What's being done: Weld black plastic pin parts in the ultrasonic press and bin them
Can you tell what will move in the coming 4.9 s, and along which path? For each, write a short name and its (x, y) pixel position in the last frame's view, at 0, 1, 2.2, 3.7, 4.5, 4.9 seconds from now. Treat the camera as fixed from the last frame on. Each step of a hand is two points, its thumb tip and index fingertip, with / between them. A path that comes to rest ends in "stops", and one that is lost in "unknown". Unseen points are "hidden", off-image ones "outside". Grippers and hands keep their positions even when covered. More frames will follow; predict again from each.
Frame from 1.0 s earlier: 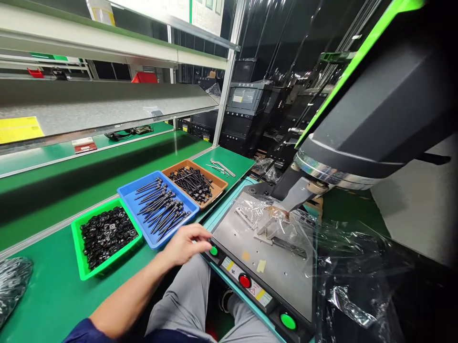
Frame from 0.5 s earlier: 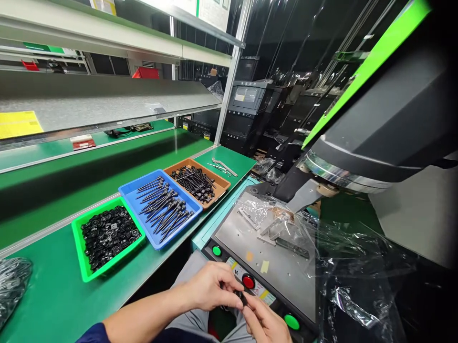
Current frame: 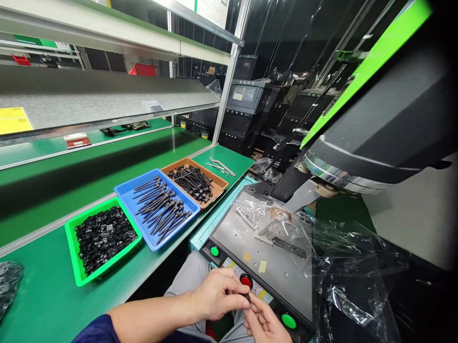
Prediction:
black plastic pin: (248, 299) (292, 327) (291, 223) (288, 221) stops
small black plastic cap: (246, 296) (283, 290) (290, 213) (286, 213) stops
clear plastic film sheet: (276, 221) (288, 221) (282, 214) (283, 196) (278, 203) (275, 207)
left hand: (251, 306)/(252, 298) (288, 257)/(271, 222) (282, 234)/(277, 207) (281, 197)/(271, 178) (268, 198)/(264, 191) (268, 202)/(258, 190)
right hand: (247, 304)/(247, 293) (293, 293)/(282, 284) (290, 215)/(293, 210) (316, 206)/(305, 204) (307, 216)/(297, 213) (301, 217)/(291, 214)

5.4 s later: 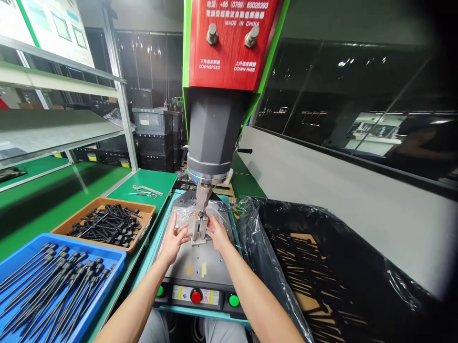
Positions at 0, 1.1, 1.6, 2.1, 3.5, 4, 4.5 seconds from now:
black plastic pin: (200, 224) (200, 224) (200, 224) (200, 224) (197, 221) (199, 221) (200, 251)
small black plastic cap: (201, 215) hidden hidden hidden hidden (202, 215) (199, 247)
clear plastic film sheet: (199, 218) (199, 217) (199, 217) (199, 217) (195, 211) (195, 213) (188, 221)
left hand: (186, 227)/(174, 215) (158, 287)/(151, 270) (161, 288)/(150, 269) (171, 271)/(163, 254) (191, 219)/(187, 203) (189, 225)/(186, 209) (188, 252)/(183, 232)
right hand: (212, 214)/(206, 216) (237, 298)/(246, 281) (237, 298)/(247, 281) (237, 297)/(248, 281) (199, 218)/(196, 210) (201, 218)/(201, 216) (199, 253)/(198, 244)

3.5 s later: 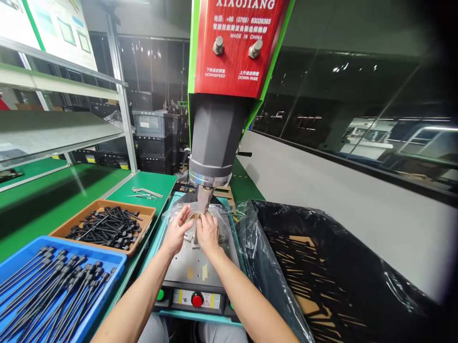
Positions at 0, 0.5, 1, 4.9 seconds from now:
black plastic pin: (198, 223) (201, 223) (202, 253) hidden
small black plastic cap: hidden (202, 218) (201, 250) hidden
clear plastic film sheet: (196, 213) (196, 216) (189, 224) (199, 224)
left hand: (192, 221)/(188, 205) (191, 227)/(187, 211) (189, 255)/(184, 235) unknown
right hand: (200, 221)/(197, 213) (202, 221)/(202, 219) (201, 256)/(200, 247) (262, 323)/(248, 326)

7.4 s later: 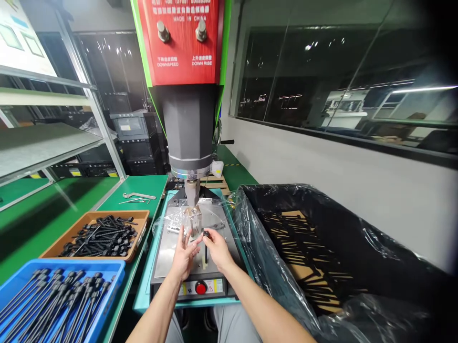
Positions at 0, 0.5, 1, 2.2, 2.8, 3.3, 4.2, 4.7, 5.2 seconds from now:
black plastic pin: (206, 247) (196, 223) (193, 218) (190, 221) stops
small black plastic cap: (206, 233) (195, 218) (193, 210) (193, 212) (193, 212) (193, 212) (193, 212) hidden hidden
left hand: (196, 243)/(182, 226) (191, 236)/(182, 220) (189, 227)/(182, 212) (186, 235)/(178, 221) (187, 244)/(176, 227) (179, 266)/(167, 252) (163, 290)/(153, 277) unknown
right hand: (203, 238)/(203, 230) (195, 222)/(193, 214) (192, 211)/(191, 206) (208, 212)/(206, 214) (206, 217)/(206, 219) (215, 232)/(210, 237) (240, 285)/(248, 273) stops

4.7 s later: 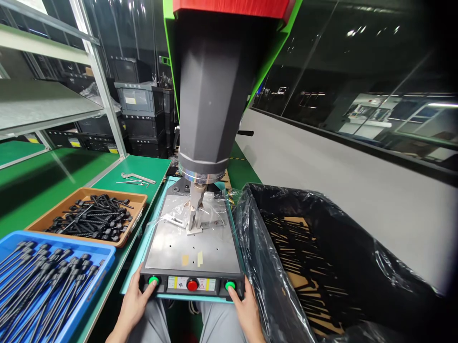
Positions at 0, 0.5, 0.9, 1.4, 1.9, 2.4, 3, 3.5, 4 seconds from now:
clear plastic film sheet: (188, 212) (188, 212) (188, 212) (185, 217) (187, 212) (182, 211) (181, 220) (184, 225) (184, 225)
black plastic pin: (192, 218) (192, 218) (192, 218) (192, 218) (194, 213) (192, 217) (187, 273) (212, 285) (184, 338)
small black plastic cap: hidden hidden hidden hidden hidden hidden (198, 250) (214, 261) (188, 325)
right hand: (232, 285)/(242, 273) (233, 286)/(240, 272) (233, 285)/(240, 272) (238, 275)/(241, 268) (194, 216)/(195, 203) (196, 203)/(194, 201) (197, 251)/(196, 244) (213, 261)/(213, 254) (189, 333)/(187, 325)

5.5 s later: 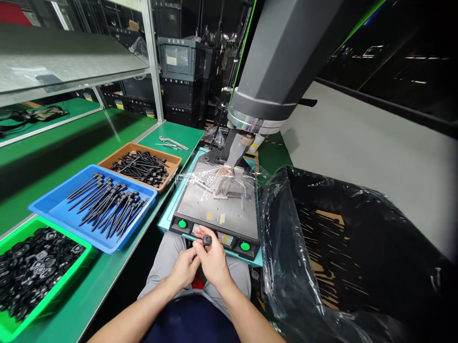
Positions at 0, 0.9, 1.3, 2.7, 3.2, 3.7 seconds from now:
black plastic pin: (205, 245) (154, 236) (108, 214) hidden hidden hidden
small black plastic cap: (207, 240) (155, 223) (104, 196) hidden hidden hidden
left hand: (204, 254)/(211, 254) (158, 252)/(160, 256) (116, 231)/(119, 235) unknown
right hand: (196, 244)/(199, 229) (178, 250)/(183, 226) (179, 259)/(180, 243) unknown

